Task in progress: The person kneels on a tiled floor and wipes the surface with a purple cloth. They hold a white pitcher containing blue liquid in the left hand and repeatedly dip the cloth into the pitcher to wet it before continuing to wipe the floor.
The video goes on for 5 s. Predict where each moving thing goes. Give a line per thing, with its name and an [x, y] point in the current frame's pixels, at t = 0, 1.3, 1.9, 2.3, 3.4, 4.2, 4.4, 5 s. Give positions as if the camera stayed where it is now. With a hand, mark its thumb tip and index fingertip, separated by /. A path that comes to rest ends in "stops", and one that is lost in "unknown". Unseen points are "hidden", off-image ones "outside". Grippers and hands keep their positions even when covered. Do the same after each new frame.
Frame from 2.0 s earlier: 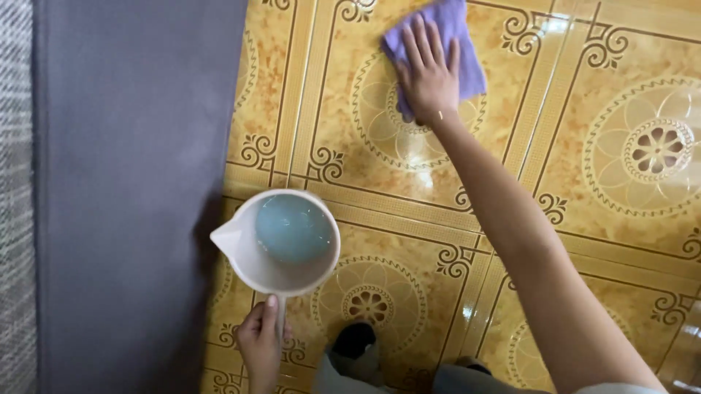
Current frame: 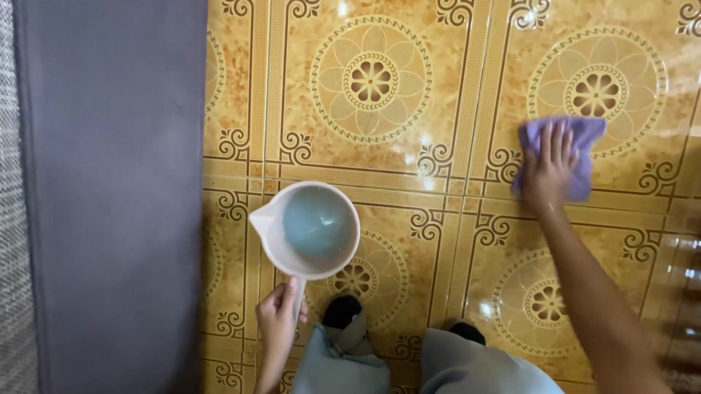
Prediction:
white plastic pitcher with long handle: [310, 230] [364, 183] [313, 149] [296, 155] [295, 149] [295, 149] [295, 149] [302, 145]
purple cloth: [559, 156] [406, 169] [559, 22] [526, 42] [551, 19] [446, 68] [414, 152] [489, 103]
left hand: [293, 282]/[306, 298] [347, 230]/[348, 251] [295, 200]/[306, 218] [281, 211]/[286, 217] [299, 148]/[291, 146] [255, 282]/[264, 271] [269, 283]/[278, 270] [313, 224]/[287, 222]
right hand: [531, 156]/[544, 127] [383, 190]/[382, 194] [497, 11]/[520, 42] [469, 43]/[504, 9] [503, 17]/outside [413, 98]/[412, 59] [398, 187]/[384, 158] [473, 116]/[467, 100]

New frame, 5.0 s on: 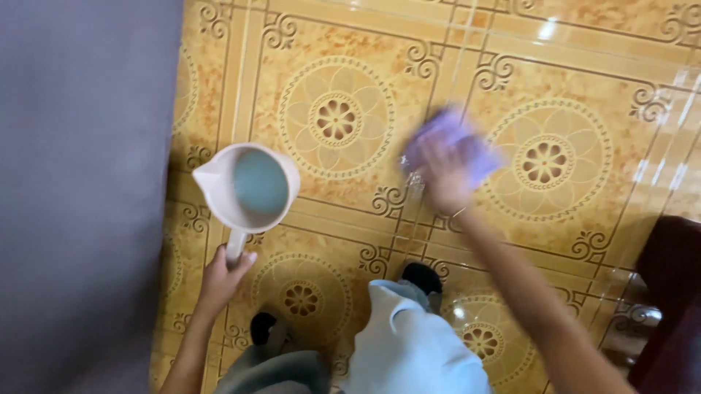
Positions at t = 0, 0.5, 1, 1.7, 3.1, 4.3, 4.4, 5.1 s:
white plastic pitcher with long handle: [250, 187] [251, 170] [216, 210] outside outside outside outside outside
purple cloth: [451, 151] [441, 112] [317, 242] outside [218, 372] outside outside outside
left hand: [257, 256]/[237, 247] [245, 226]/[239, 230] [217, 263]/[210, 268] outside outside outside outside outside
right hand: [436, 160]/[431, 145] [415, 123]/[410, 93] [301, 258]/[286, 248] outside [199, 383]/[202, 382] outside outside outside

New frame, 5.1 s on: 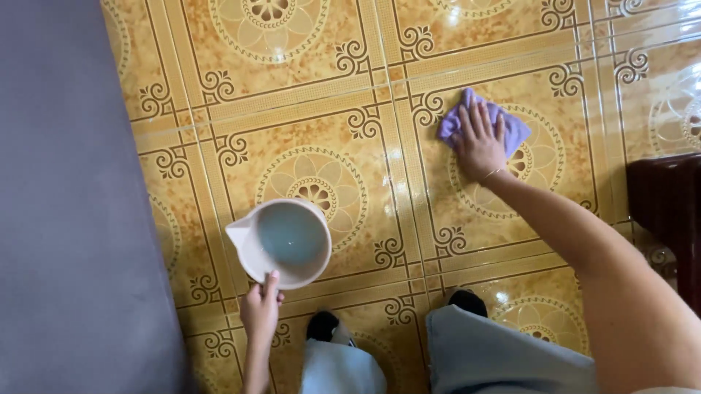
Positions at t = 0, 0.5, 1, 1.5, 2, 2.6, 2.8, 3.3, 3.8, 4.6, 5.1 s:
white plastic pitcher with long handle: [285, 243] [309, 224] [327, 229] [341, 194] [331, 179] [304, 210] [285, 226] [260, 218] [254, 218] [266, 179] [276, 177]
purple cloth: [482, 126] [451, 84] [541, 91] [545, 224] [513, 117] [614, 288] [606, 283] [409, 168] [364, 148] [395, 71] [592, 10]
left hand: [274, 275]/[283, 299] [298, 256]/[302, 281] [302, 251]/[291, 279] [320, 218]/[317, 241] [315, 206]/[314, 227] [288, 244]/[291, 263] [269, 256]/[272, 279] [245, 252]/[253, 273] [237, 250]/[246, 270] [246, 208]/[260, 235] [264, 203]/[275, 228]
right hand: [458, 139]/[457, 107] [432, 87]/[431, 78] [522, 109]/[528, 69] [519, 222]/[508, 217] [489, 125]/[486, 102] [597, 261]/[622, 257] [590, 260]/[617, 256] [387, 182]/[374, 164] [332, 170]/[331, 138] [362, 92]/[362, 61] outside

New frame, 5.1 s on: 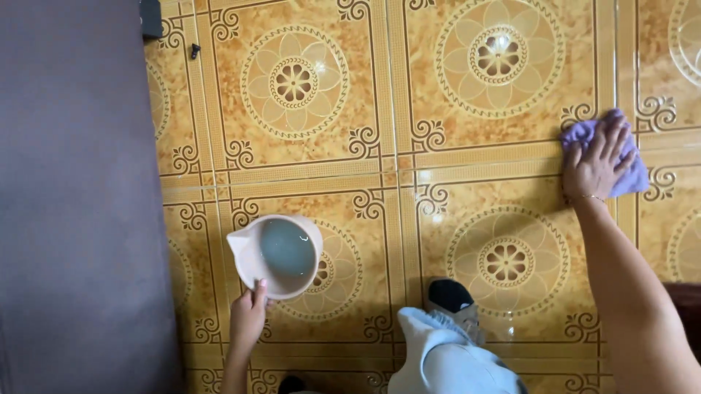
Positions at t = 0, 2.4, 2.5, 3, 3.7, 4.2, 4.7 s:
purple cloth: [603, 153] [371, 102] [365, 142] [331, 125] [350, 153] [232, 84] [241, 88]
left hand: [263, 283]/[272, 303] [340, 353]/[341, 358] [311, 327]/[324, 348] [256, 291]/[244, 283] [251, 268]/[256, 284] [248, 291]/[253, 289] [251, 284]/[264, 294]
right hand: [574, 139]/[604, 115] [375, 129]/[330, 102] [360, 181]/[325, 144] [318, 158]/[288, 124] [339, 182]/[315, 162] [219, 99]/[225, 98] [219, 109]/[222, 100]

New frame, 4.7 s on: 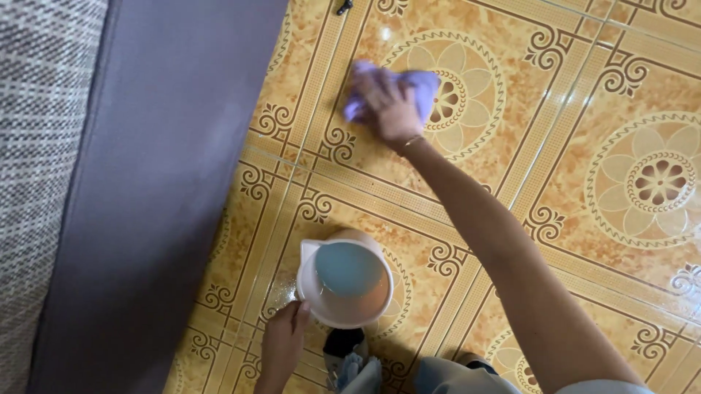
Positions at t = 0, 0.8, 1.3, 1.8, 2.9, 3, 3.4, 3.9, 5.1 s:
white plastic pitcher with long handle: [345, 280] [375, 251] [379, 248] [380, 251] [368, 268] [366, 271] [347, 296] [346, 292] [347, 276]
purple cloth: [392, 94] [411, 251] [457, 221] [469, 232] [408, 114] [387, 172] [462, 29] [295, 104] [615, 317]
left hand: [307, 304]/[310, 313] [350, 294]/[348, 316] [337, 301]/[342, 292] [335, 307]/[338, 295] [327, 320]/[330, 313] [324, 320]/[326, 312] [308, 344]/[311, 339] [303, 345]/[304, 337] [337, 319]/[340, 340]
right hand: [356, 104]/[364, 96] [376, 272]/[375, 262] [439, 218]/[427, 202] [497, 215]/[460, 219] [397, 100]/[405, 112] [394, 166]/[380, 171] [415, 36]/[436, 5] [270, 127]/[281, 127] [584, 316]/[605, 284]

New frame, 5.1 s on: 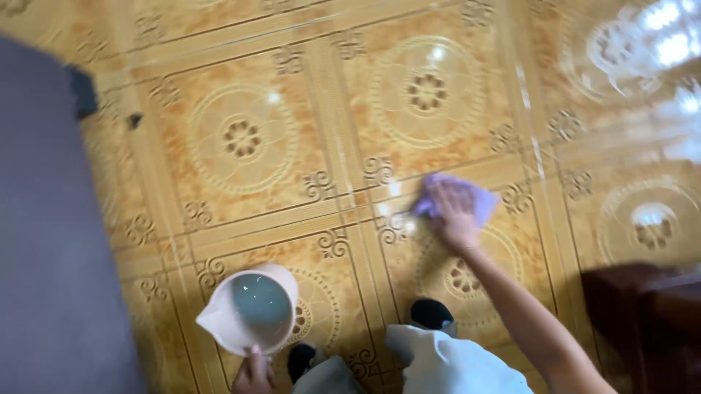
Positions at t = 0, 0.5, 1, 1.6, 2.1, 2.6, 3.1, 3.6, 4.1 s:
white plastic pitcher with long handle: [252, 310] [293, 257] [313, 207] [308, 178] [295, 114] [300, 101] [294, 55] [299, 43] [337, 56]
purple cloth: [456, 200] [568, 185] [518, 98] [487, 91] [426, 123] [376, 58] [370, 23] [404, 69] [463, 86]
left hand: [254, 349]/[273, 364] [282, 296]/[291, 314] [299, 250]/[309, 267] [293, 210]/[298, 231] [282, 144]/[286, 167] [278, 123]/[278, 150] [276, 83]/[281, 109] [283, 67]/[284, 97] [316, 85]/[316, 112]
right hand: [439, 214]/[432, 182] [550, 163]/[580, 157] [486, 98]/[503, 71] [454, 94]/[468, 64] [409, 149]/[394, 125] [345, 75]/[345, 38] [342, 49]/[339, 13] [384, 91]/[372, 63] [445, 90]/[448, 64]

